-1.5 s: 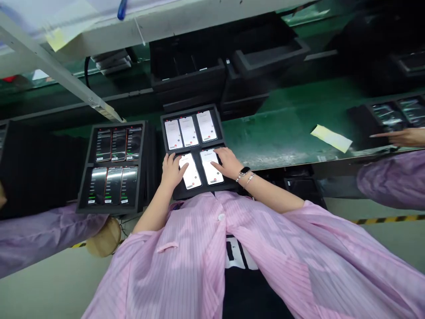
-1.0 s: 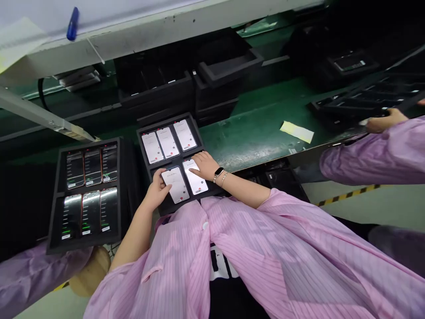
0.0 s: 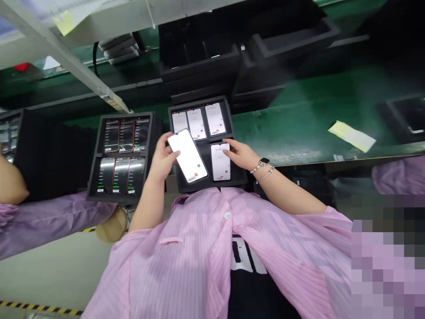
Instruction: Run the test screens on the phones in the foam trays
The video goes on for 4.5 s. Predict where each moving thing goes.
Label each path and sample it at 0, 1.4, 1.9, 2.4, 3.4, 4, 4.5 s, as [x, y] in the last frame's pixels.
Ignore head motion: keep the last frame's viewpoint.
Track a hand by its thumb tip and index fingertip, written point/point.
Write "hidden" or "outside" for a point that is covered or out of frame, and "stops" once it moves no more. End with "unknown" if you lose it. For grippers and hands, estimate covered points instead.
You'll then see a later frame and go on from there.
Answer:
smartphone: [187, 156] [200, 169] stops
smartphone: [220, 162] hidden hidden [287, 118] [221, 163] stops
left hand: [181, 149]/[171, 130] [196, 163]/[192, 150] stops

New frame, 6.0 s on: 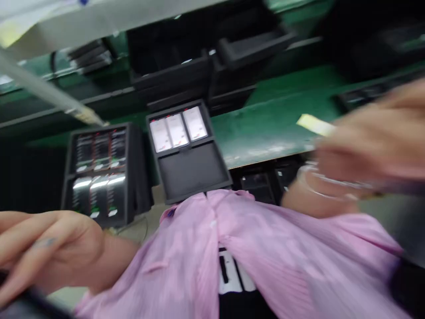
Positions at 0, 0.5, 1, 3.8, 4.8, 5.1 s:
smartphone: hidden [179, 168] [185, 174] stops
smartphone: hidden [199, 160] [203, 169] stops
smartphone: [195, 123] [195, 123] [188, 119] [207, 105] [195, 127] [195, 127]

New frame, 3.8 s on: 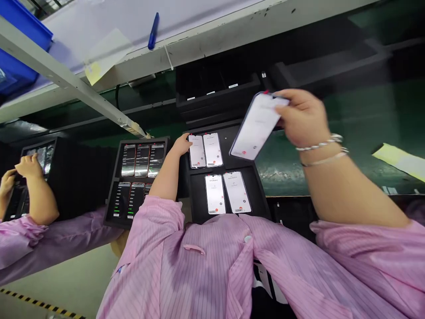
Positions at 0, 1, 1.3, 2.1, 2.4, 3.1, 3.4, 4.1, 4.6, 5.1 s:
smartphone: [258, 126] [236, 145] stops
left hand: [190, 143]/[189, 133] [228, 213]/[225, 200] [226, 207]/[221, 191] [211, 165]/[205, 156] [212, 165]/[205, 156] [224, 163]/[216, 150] [218, 196]/[209, 177] [219, 215]/[214, 201] [224, 216]/[215, 198] [203, 169]/[193, 158]
right hand: [279, 106]/[267, 101] [252, 211]/[248, 196] [251, 199]/[249, 185] [223, 165]/[219, 156] [234, 167]/[230, 157] [245, 188]/[244, 175] [248, 203]/[247, 187] [247, 216]/[248, 195] [244, 214]/[244, 195] [231, 172]/[233, 159]

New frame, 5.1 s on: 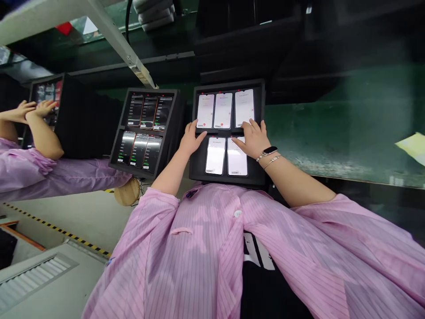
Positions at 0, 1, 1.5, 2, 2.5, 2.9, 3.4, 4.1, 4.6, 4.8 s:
left hand: [205, 132]/[197, 120] [212, 139]/[202, 124] [211, 139]/[203, 125] [212, 139]/[203, 125] [209, 138]/[198, 125] [209, 135]/[198, 122] [210, 166]/[201, 146] [222, 137]/[218, 123] [213, 165]/[209, 148] [214, 164]/[212, 147]
right hand: [232, 137]/[238, 126] [240, 138]/[249, 124] [244, 137]/[249, 126] [242, 140]/[249, 126] [222, 136]/[222, 125] [234, 135]/[234, 125] [234, 170]/[243, 153] [240, 148]/[253, 133] [237, 162]/[239, 151] [235, 164]/[238, 150]

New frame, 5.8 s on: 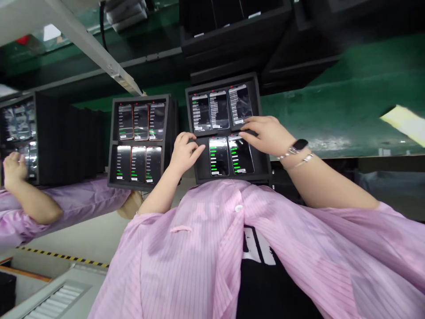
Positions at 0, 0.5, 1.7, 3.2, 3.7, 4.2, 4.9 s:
left hand: [204, 146]/[199, 151] [216, 178]/[213, 168] [219, 170]/[216, 157] [216, 171]/[215, 165] [206, 127]/[199, 123] [202, 116]/[193, 107] [204, 127]/[195, 121]
right hand: [240, 134]/[238, 134] [245, 177]/[243, 168] [240, 170]/[245, 153] [239, 172]/[241, 159] [222, 128]/[226, 121] [218, 118]/[222, 106] [217, 134]/[217, 121]

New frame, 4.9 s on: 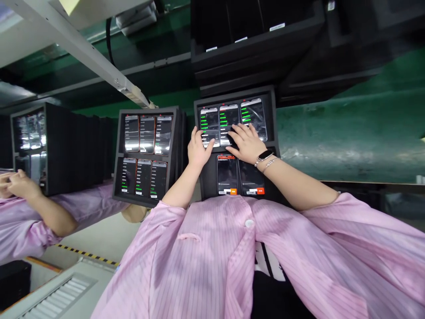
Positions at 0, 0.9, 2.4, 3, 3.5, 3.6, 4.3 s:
left hand: [213, 139]/[203, 131] [226, 139]/[222, 128] [225, 145]/[228, 141] [225, 145]/[229, 140] [228, 137]/[230, 128] [230, 133]/[229, 122] [220, 193]/[221, 182]
right hand: [227, 147]/[227, 133] [245, 139]/[250, 124] [245, 141]/[246, 135] [246, 140]/[246, 134] [245, 141]/[245, 135] [245, 141]/[245, 135] [252, 189]/[252, 170]

